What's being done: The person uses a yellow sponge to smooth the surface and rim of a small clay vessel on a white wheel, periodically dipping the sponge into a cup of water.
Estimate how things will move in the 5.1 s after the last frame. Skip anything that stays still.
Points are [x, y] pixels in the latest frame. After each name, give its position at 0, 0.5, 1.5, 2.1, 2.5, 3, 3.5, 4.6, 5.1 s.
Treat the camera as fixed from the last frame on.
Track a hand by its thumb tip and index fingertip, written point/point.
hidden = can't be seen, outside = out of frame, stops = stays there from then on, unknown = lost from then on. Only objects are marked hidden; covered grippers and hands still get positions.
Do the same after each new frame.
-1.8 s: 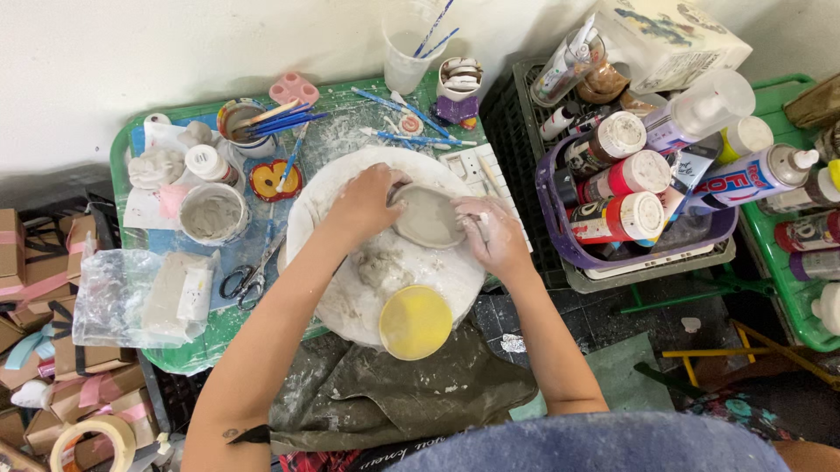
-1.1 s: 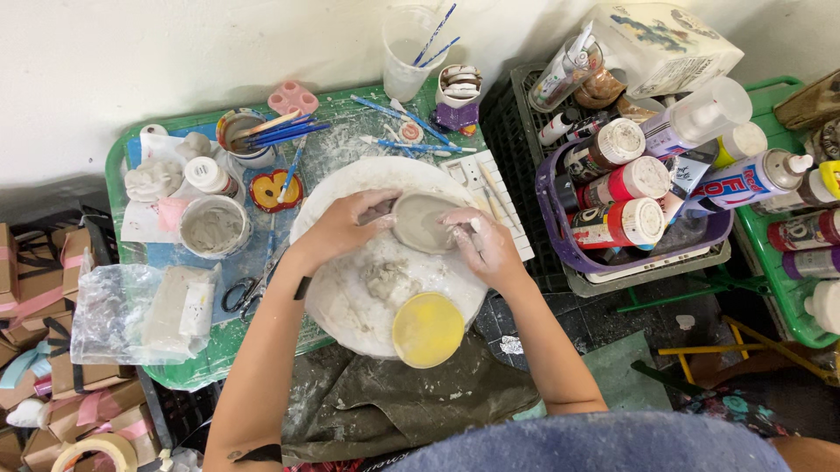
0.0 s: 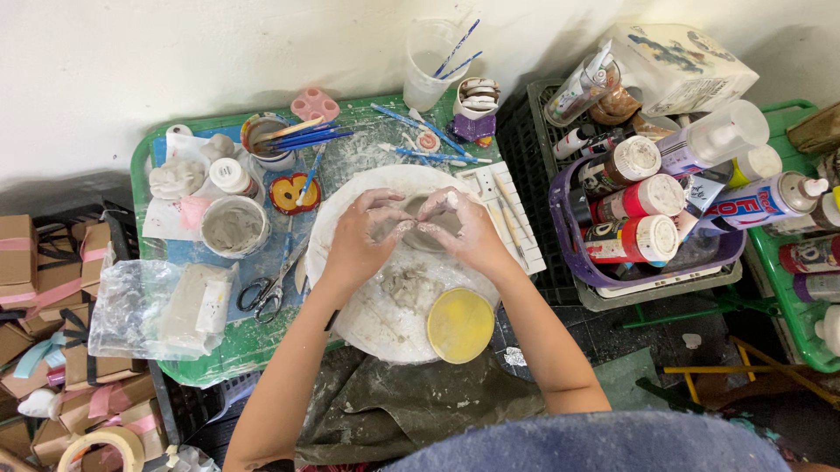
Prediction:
left hand: [398, 235]/[407, 220] [406, 221]/[405, 196] [395, 256]/[390, 190] [398, 250]/[385, 190] [396, 257]/[380, 199] [398, 255]/[377, 198] [400, 250]/[379, 194] [398, 259]/[380, 195] [402, 253]/[380, 191]
right hand: [424, 229]/[428, 214] [439, 271]/[440, 259] [428, 237]/[412, 217] [434, 246]/[409, 236] [425, 244]/[403, 221] [430, 247]/[405, 234] [443, 234]/[433, 222] [417, 230]/[403, 181] [408, 215]/[397, 170]

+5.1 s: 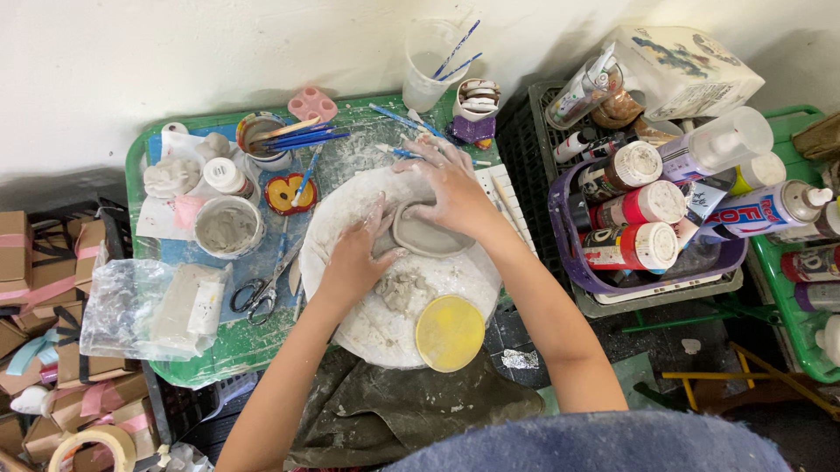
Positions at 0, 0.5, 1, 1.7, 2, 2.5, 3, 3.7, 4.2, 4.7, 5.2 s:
left hand: [403, 256]/[381, 193] [384, 255]/[377, 187] [386, 247]/[386, 183] [398, 265]/[410, 179] [406, 257]/[411, 175] [411, 266]/[410, 181] [410, 262]/[400, 171] [399, 255]/[395, 169] [397, 259]/[396, 174] [399, 258]/[399, 174] [401, 266]/[404, 204]
right hand: [409, 217]/[398, 172] [410, 229]/[397, 188] [426, 209]/[409, 181] [437, 222]/[432, 193] [440, 264]/[413, 224] [468, 223]/[449, 202] [437, 256]/[409, 221] [447, 238]/[428, 209] [423, 265]/[414, 240] [444, 268]/[425, 252] [427, 245]/[427, 213]

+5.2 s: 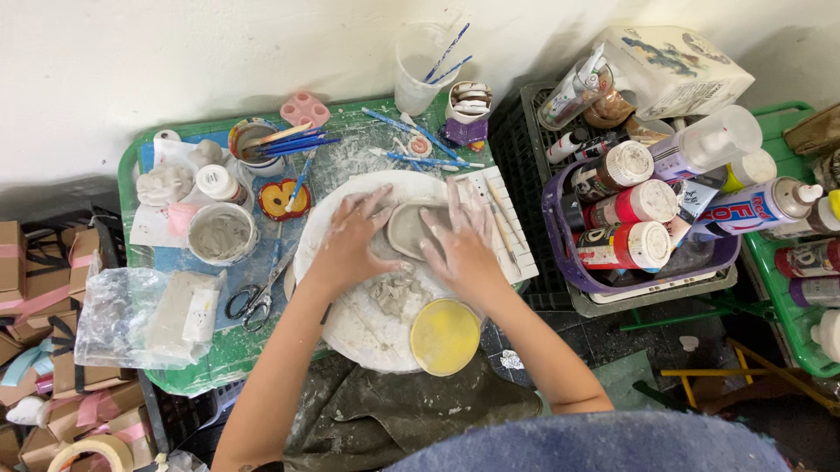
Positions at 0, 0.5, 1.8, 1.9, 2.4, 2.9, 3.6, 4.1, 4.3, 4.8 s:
lump of gray clay scraps: [394, 294] [394, 294] [394, 294] [394, 294] [394, 294] [397, 297] [436, 276] [456, 263] [457, 271] [442, 271]
left hand: [397, 268]/[399, 207] [396, 266]/[390, 205] [396, 264]/[391, 203] [397, 264]/[390, 205] [400, 264]/[387, 205] [339, 254]/[338, 216] [348, 270]/[341, 249] [388, 275]/[381, 267] [391, 273]/[383, 266] [391, 295]/[376, 282]
right hand: [423, 247]/[422, 216] [411, 251]/[409, 238] [409, 208]/[414, 188] [417, 207]/[416, 192] [444, 223]/[441, 202] [394, 308]/[394, 283] [433, 269]/[422, 257] [457, 267]/[452, 242] [439, 269]/[424, 258] [420, 272]/[426, 263]

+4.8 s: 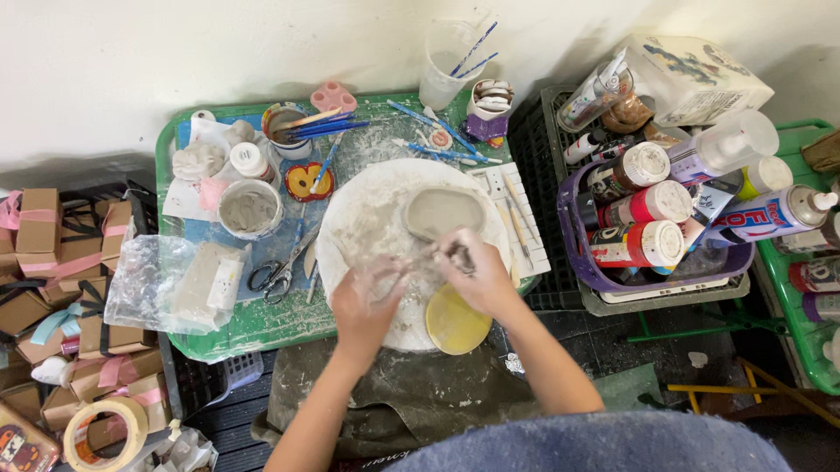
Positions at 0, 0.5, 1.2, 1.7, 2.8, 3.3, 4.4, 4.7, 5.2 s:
round yellow sponge: [457, 320] [470, 324] [460, 325] [432, 289] [446, 243] [449, 214] [446, 55] [451, 55] hidden
lump of gray clay scraps: [458, 257] [483, 247] [374, 222] stops
left hand: [406, 279]/[392, 265] [474, 312]/[476, 282] [455, 363]/[465, 301] [415, 310]/[418, 288] [431, 243]/[426, 215] [426, 227]/[418, 213] [379, 249]/[375, 217] [377, 253]/[371, 215] [383, 239]/[370, 199]
right hand: [436, 258]/[442, 251] [505, 211]/[495, 252] [363, 246]/[362, 201] [465, 284]/[461, 264] [459, 224]/[456, 217] [456, 215]/[453, 194] [448, 63]/[446, 48] [456, 60]/[452, 53] [458, 52]/[452, 45]

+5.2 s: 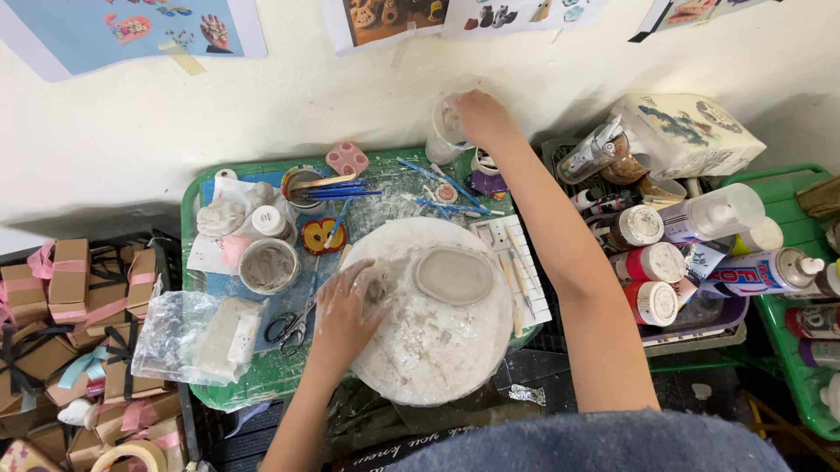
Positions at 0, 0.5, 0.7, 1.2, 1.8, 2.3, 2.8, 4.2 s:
left hand: [387, 308]/[374, 272] [445, 152]/[446, 139] [443, 152]/[444, 142] [446, 151]/[444, 135] [438, 139]/[436, 125] [438, 149]/[433, 128] [435, 154]/[428, 125] [415, 185]/[413, 171]

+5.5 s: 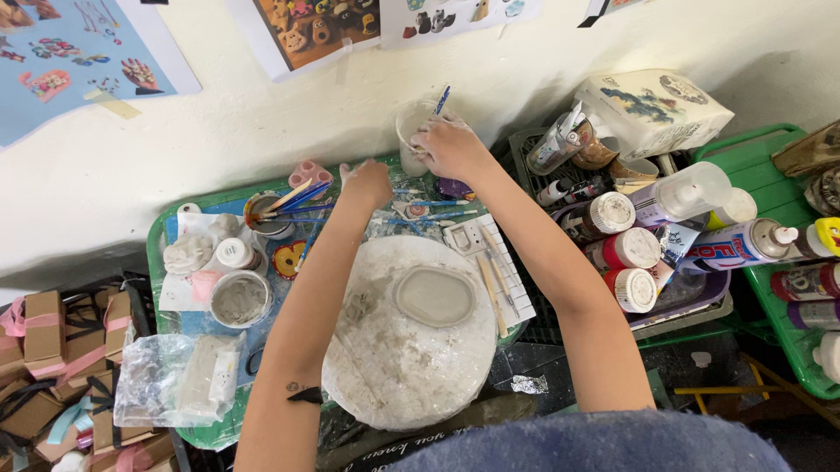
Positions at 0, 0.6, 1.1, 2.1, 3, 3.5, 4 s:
round yellow sponge: hidden hidden hidden hidden [408, 133] [417, 115] [413, 121]
translucent plastic cup: [417, 142] [417, 142] [417, 142] [417, 142] [407, 155] stops
left hand: [381, 189]/[382, 180] [354, 210]/[359, 192] [363, 205]/[367, 190] [357, 205]/[358, 189] [382, 161]/[375, 134] [404, 131]/[400, 113] [414, 142]/[396, 112]
right hand: [420, 158]/[420, 149] [403, 151]/[408, 138] [401, 165]/[406, 160] [419, 154]/[415, 150] [422, 110]/[417, 101] [421, 100]/[437, 76] [423, 98]/[413, 94]

